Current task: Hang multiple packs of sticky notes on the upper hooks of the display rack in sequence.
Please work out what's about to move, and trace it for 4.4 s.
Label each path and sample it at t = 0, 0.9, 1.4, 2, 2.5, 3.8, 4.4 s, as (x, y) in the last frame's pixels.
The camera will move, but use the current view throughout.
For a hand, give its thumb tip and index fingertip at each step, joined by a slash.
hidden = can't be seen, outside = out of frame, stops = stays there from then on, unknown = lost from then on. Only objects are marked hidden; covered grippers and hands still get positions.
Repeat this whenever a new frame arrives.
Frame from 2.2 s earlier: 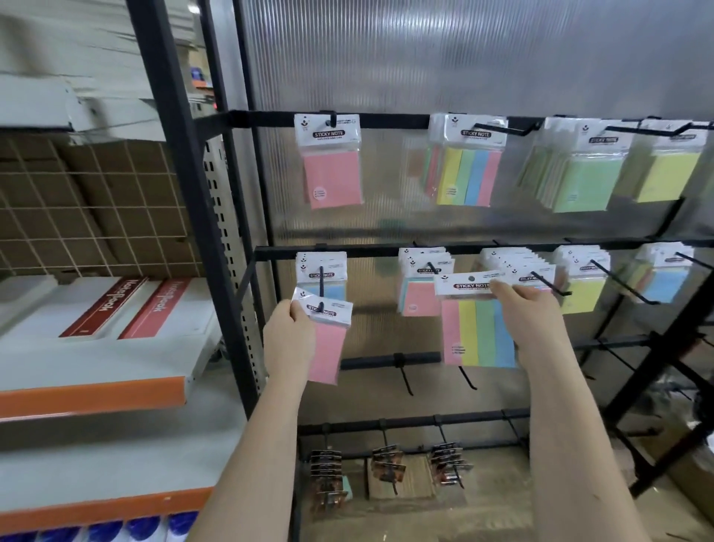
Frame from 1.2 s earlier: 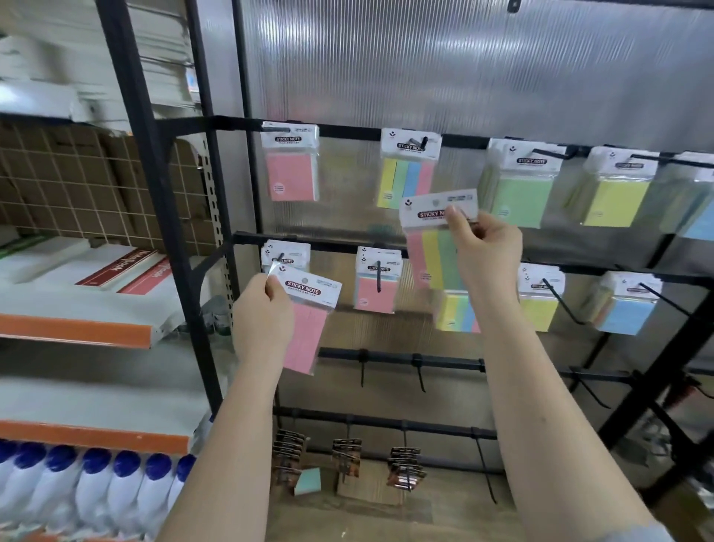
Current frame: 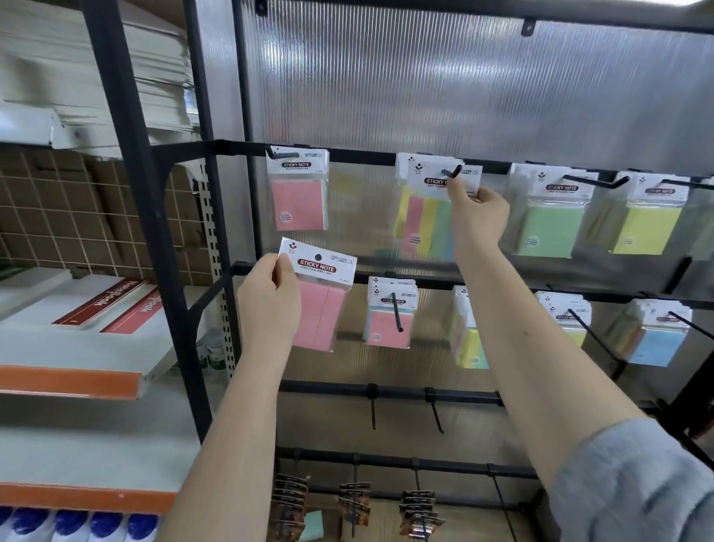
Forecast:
pink sticky note pack: (318, 297) (291, 248) (274, 192) (284, 197) (299, 191) stops
pink sticky note pack: (390, 316) (390, 316) (390, 316) (390, 316) (390, 316) (393, 330) (410, 359)
left hand: (283, 251)/(293, 267) (263, 206)/(267, 220) (243, 142)/(251, 170) (260, 147)/(264, 175) (283, 156)/(276, 169) (286, 255)/(275, 256) (264, 279)/(267, 287)
right hand: (451, 178)/(460, 202) (444, 229)/(449, 224) (419, 276)/(411, 277) (416, 283)/(412, 284) (410, 294)/(417, 287) (407, 310)/(398, 327) (420, 314)/(427, 331)

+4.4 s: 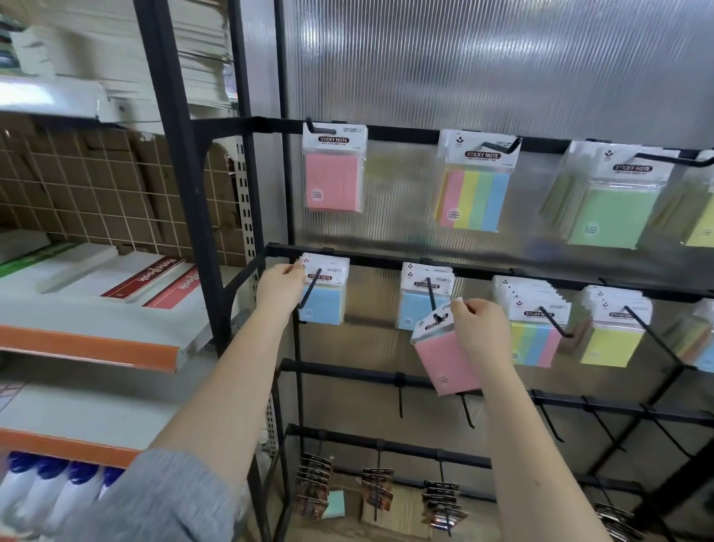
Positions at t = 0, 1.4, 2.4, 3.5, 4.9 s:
pink sticky note pack: (446, 351) (452, 325) (471, 315) (316, 170) (332, 170)
blue sticky note pack: (322, 292) (324, 300) (301, 340) (237, 310) (263, 285)
left hand: (297, 261)/(300, 270) (309, 283)/(313, 296) (272, 292)/(278, 307) (190, 252)/(213, 275) (224, 226)/(235, 246)
right hand: (460, 304)/(468, 322) (474, 273)/(469, 291) (505, 265)/(486, 290) (319, 118)/(323, 132) (388, 159)/(377, 174)

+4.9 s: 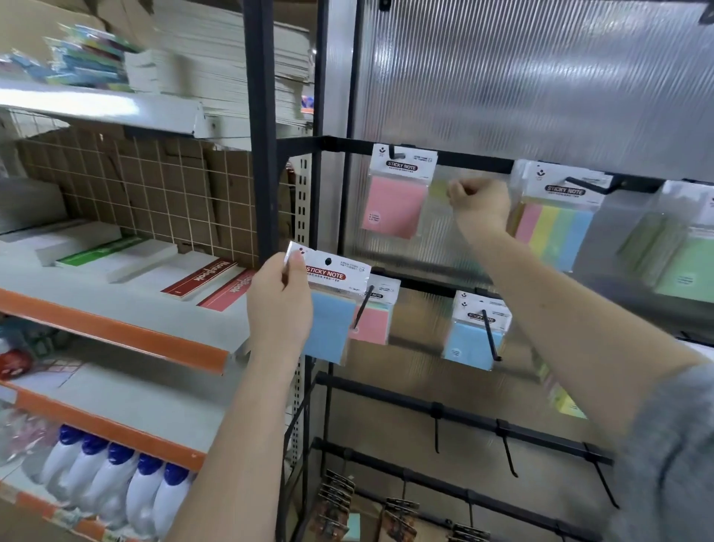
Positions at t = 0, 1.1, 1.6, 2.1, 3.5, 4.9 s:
blue sticky note pack: (327, 306) (540, 261) (626, 241) (601, 237) (611, 228) (611, 228)
multicolor striped sticky note pack: (567, 391) (567, 391) (567, 391) (567, 391) (574, 381) (616, 427)
left hand: (295, 244)/(302, 264) (524, 202)/(490, 244) (590, 176)/(578, 223) (579, 180)/(549, 219) (499, 255)/(488, 254) (466, 316)/(454, 312)
right hand: (457, 186)/(444, 201) (624, 364)/(615, 375) (639, 367)/(622, 365) (639, 364)/(624, 359) (660, 381)/(636, 374) (701, 401)/(712, 436)

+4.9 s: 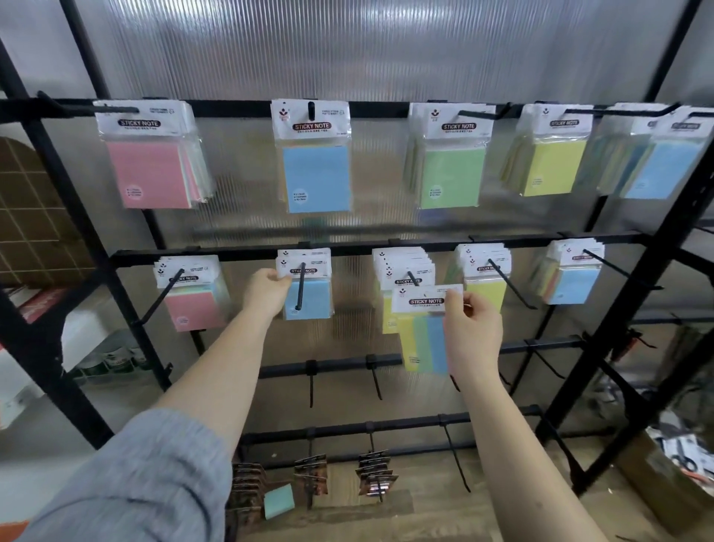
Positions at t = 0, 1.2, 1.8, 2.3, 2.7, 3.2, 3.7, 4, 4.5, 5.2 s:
multicolor striped sticky note pack: (428, 331) (424, 311) (413, 302) (426, 300) (432, 297) (437, 295) (445, 287) (453, 287) (479, 289) (501, 268)
blue sticky note pack: (306, 286) (301, 323) (279, 325) (297, 215) (317, 165) (318, 167) (318, 158) stops
left hand: (289, 273)/(282, 273) (272, 291)/(281, 315) (246, 284)/(249, 319) (259, 158)/(259, 210) (278, 108)/(280, 156) (296, 110)/(296, 136) (303, 118)/(285, 128) (272, 214)/(281, 210) (337, 240)/(348, 241) (292, 232)/(284, 220)
right hand: (454, 292)/(459, 317) (450, 267)/(451, 299) (446, 257)/(442, 288) (459, 255)/(452, 287) (465, 252)/(461, 284) (469, 249)/(466, 288) (481, 243)/(473, 279) (490, 241)/(475, 268) (527, 248)/(505, 269) (539, 217)/(524, 234)

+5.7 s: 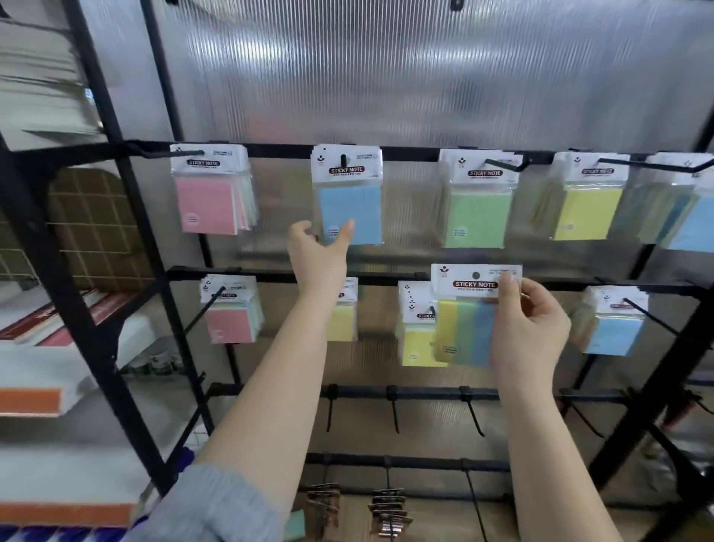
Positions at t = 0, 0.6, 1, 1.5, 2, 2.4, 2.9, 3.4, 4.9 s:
blue sticky note pack: (316, 199) (316, 199) (316, 199) (316, 199) (335, 200) (342, 199) (327, 201) (313, 211) (214, 285)
multicolor striped sticky note pack: (471, 316) (469, 323) (476, 321) (472, 319) (481, 320) (483, 326) (473, 329) (462, 334) (362, 203)
blue sticky note pack: (349, 197) (358, 200) (369, 197) (364, 198) (369, 199) (358, 200) (349, 201) (340, 207) (224, 283)
left hand: (352, 219)/(312, 220) (356, 233)/(342, 226) (370, 241)/(368, 221) (377, 229)/(352, 215) (382, 231)/(361, 213) (343, 204)/(351, 218) (329, 184)/(335, 200) (319, 168)/(327, 189) (195, 269)/(200, 273)
right hand: (509, 271)/(492, 284) (501, 280)/(483, 297) (504, 274)/(487, 290) (498, 274)/(481, 292) (507, 276)/(490, 289) (512, 282)/(493, 300) (502, 286)/(485, 308) (491, 289)/(475, 309) (355, 145)/(360, 165)

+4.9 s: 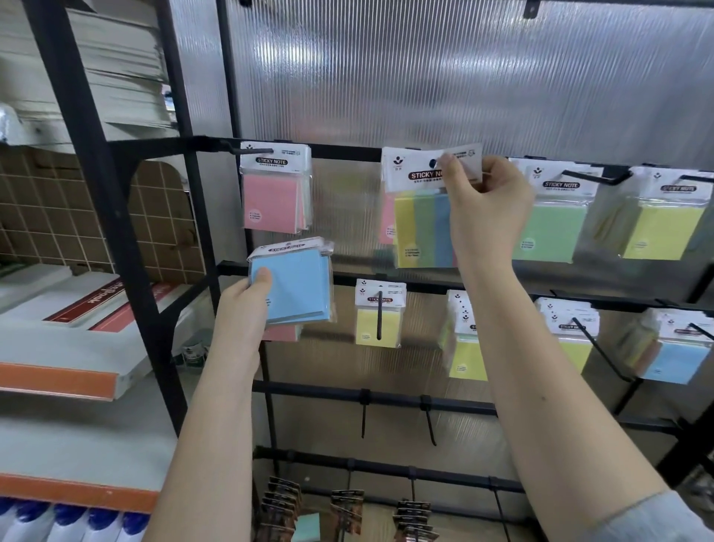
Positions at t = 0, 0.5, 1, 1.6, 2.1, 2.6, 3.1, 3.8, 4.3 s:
blue sticky note pack: (298, 284) (295, 283) (319, 281) (531, 319) outside outside outside outside outside
multicolor striped sticky note pack: (430, 209) (418, 202) (410, 203) stops
blue sticky note pack: (290, 282) (288, 281) (316, 278) (457, 292) (565, 307) (687, 329) (690, 327) (705, 302) outside
left hand: (264, 266)/(267, 270) (263, 264)/(267, 267) (289, 260)/(303, 265) (445, 272)/(449, 290) (554, 286)/(552, 310) (673, 303)/(663, 293) (678, 295)/(671, 303) (687, 268)/(695, 281) outside
right hand: (445, 150)/(450, 170) (434, 159)/(441, 174) (383, 252)/(374, 274) (562, 318)/(551, 323) outside outside outside outside outside

